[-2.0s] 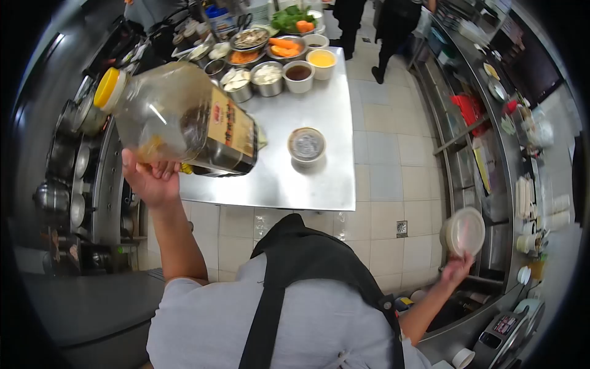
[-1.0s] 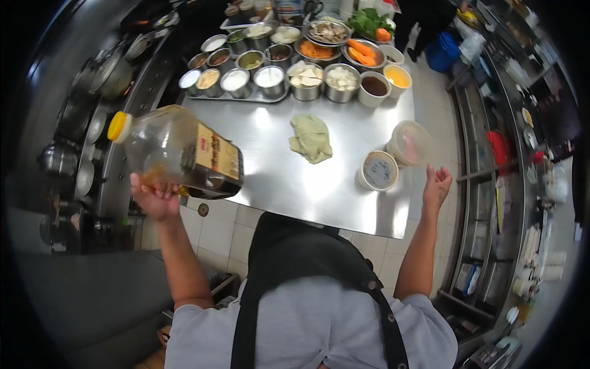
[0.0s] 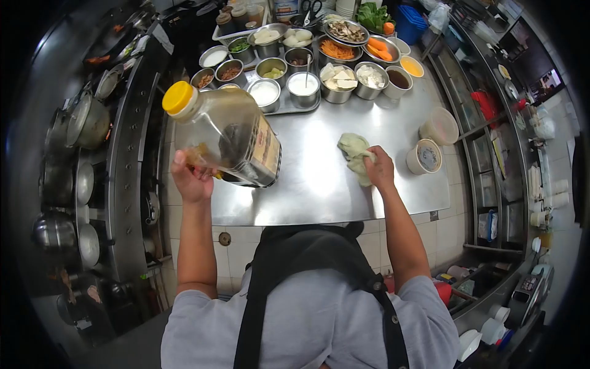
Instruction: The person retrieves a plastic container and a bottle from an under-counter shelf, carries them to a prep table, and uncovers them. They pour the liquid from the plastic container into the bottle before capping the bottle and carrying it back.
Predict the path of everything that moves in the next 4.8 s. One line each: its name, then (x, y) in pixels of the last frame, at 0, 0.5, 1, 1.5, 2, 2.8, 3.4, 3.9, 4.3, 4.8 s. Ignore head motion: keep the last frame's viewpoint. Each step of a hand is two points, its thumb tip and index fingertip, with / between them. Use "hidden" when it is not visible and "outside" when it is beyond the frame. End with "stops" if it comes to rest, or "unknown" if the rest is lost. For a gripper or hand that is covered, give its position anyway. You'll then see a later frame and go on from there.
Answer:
large plastic soy sauce bottle: (230, 137) (246, 120) (306, 98) (285, 128) (274, 143) (287, 148) (302, 145) (306, 143) (307, 142) (299, 136)
yellow bottle cap: (178, 99) (173, 74) (238, 39) (232, 86) (237, 111) (278, 114) (296, 112) (303, 108) (301, 105) (444, 150)
light green cloth: (356, 157) (347, 148) (323, 173) (377, 170) (369, 178) stops
left hand: (175, 153)/(196, 164) (180, 138)/(212, 144) (257, 104)/(281, 114) (245, 144)/(261, 157) (247, 152)/(255, 167) (288, 164)/(281, 166) (291, 156)/(283, 158) (294, 147)/(289, 147) (295, 145)/(288, 147) (281, 179)/(277, 180)
right hand: (367, 158)/(370, 152) (378, 152)/(371, 134) (356, 144)/(336, 138) (402, 157)/(387, 151) (437, 159)/(438, 165) (324, 134)/(338, 118) (299, 130)/(280, 105) (314, 114)/(298, 105) (309, 110)/(308, 100) (446, 153)/(452, 143)

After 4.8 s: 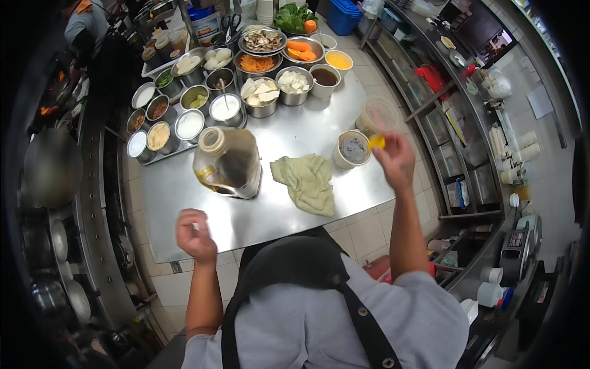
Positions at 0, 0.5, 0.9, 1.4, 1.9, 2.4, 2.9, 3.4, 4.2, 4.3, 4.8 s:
yellow bottle cap: (376, 143) (367, 174) (365, 176) (365, 176) (365, 176) (365, 176) hidden hidden hidden hidden hidden
white paper cup: (351, 151) (351, 151) (345, 151) (340, 149) (284, 154) (186, 184) (170, 189) (181, 181) (164, 161) (163, 158) (166, 140)
clear plastic lid with handwriting: (354, 147) (354, 147) (350, 148) (345, 145) (283, 152) (169, 189) (154, 192) (152, 186) (181, 95) (187, 90) (203, 86)
left hand: (205, 216)/(203, 216) (357, 177)/(343, 133) (351, 173)/(338, 133) (355, 174)/(332, 128) (278, 210)/(256, 136) (159, 248)/(160, 165) (138, 245)/(148, 172) (146, 232)/(161, 164) (141, 211)/(142, 147) (140, 205)/(142, 142) (150, 180)/(143, 135)
right hand: (375, 148)/(381, 136) (374, 178)/(380, 173) (363, 139)/(362, 141) (368, 135)/(364, 139) (326, 131)/(331, 135) (189, 145)/(201, 154) (169, 155)/(178, 158) (157, 145)/(174, 149) (231, 59)/(223, 67) (243, 57)/(234, 64) (264, 55)/(255, 61)

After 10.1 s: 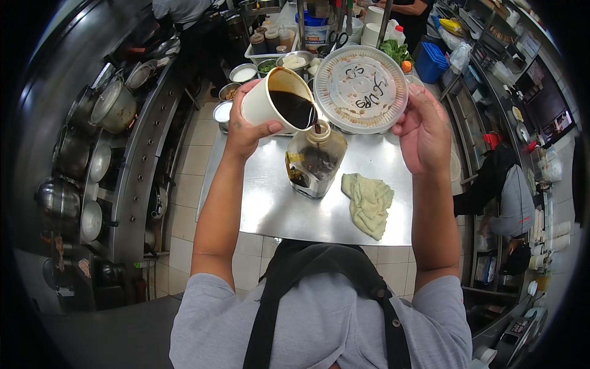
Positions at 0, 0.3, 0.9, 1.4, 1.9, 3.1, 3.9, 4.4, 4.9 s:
white paper cup: (278, 101) (280, 102) (280, 101) hidden hidden (286, 100) (290, 99) (293, 99) (298, 98)
clear plastic lid with handwriting: (360, 89) (360, 90) (361, 90) (363, 91) hidden (368, 94) (373, 94) (374, 96) (376, 98)

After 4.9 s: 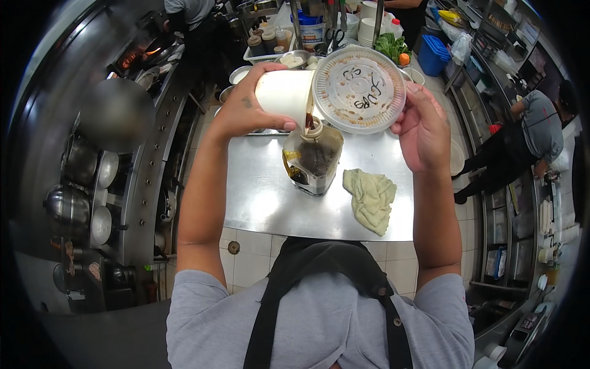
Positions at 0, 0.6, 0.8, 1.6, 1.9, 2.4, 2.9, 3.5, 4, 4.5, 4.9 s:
white paper cup: (284, 97) (289, 98) (292, 97) (271, 98) (250, 88) (356, 187) (327, 312) (280, 327) hidden hidden hidden
clear plastic lid with handwriting: (359, 90) (364, 92) (359, 92) (338, 95) (287, 85) (361, 186) (330, 312) (284, 331) hidden hidden hidden
left hand: (293, 126)/(286, 70) (298, 128)/(293, 70) (300, 126)/(294, 70) (266, 125)/(256, 82) (231, 114)/(255, 70) (307, 195)/(367, 153) (296, 301)/(350, 292) (272, 285)/(289, 280) (290, 275)/(305, 270) (377, 212)/(382, 211) (362, 219)/(369, 212)

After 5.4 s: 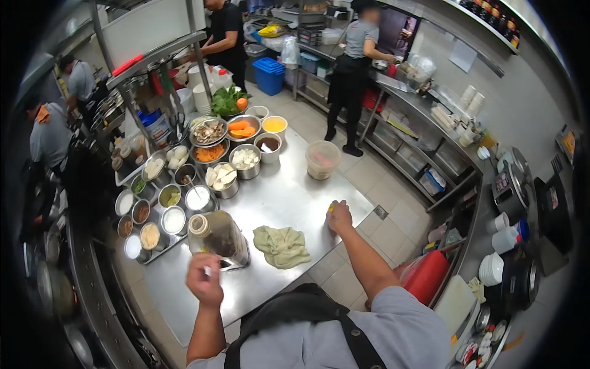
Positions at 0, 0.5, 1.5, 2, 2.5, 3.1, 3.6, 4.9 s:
large plastic soy sauce bottle: (218, 240) (218, 240) (221, 241) (219, 249) (270, 266) (420, 249) (439, 215) (441, 199)
yellow bottle cap: (331, 208) (223, 197) (193, 230) (199, 225) (333, 246) (471, 247) (462, 203) (454, 202)
left hand: (217, 263)/(216, 261) (189, 253)/(186, 251) (197, 255)/(209, 263) (193, 251)/(200, 262) (254, 254)/(247, 266) (438, 240)/(424, 248) (449, 203)/(442, 210) (446, 200)/(443, 201)
right hand: (327, 215)/(334, 205) (220, 198)/(219, 188) (183, 244)/(189, 221) (202, 238)/(212, 230) (338, 269)/(336, 242) (475, 256)/(478, 244) (479, 233)/(483, 230) (469, 223)/(478, 222)

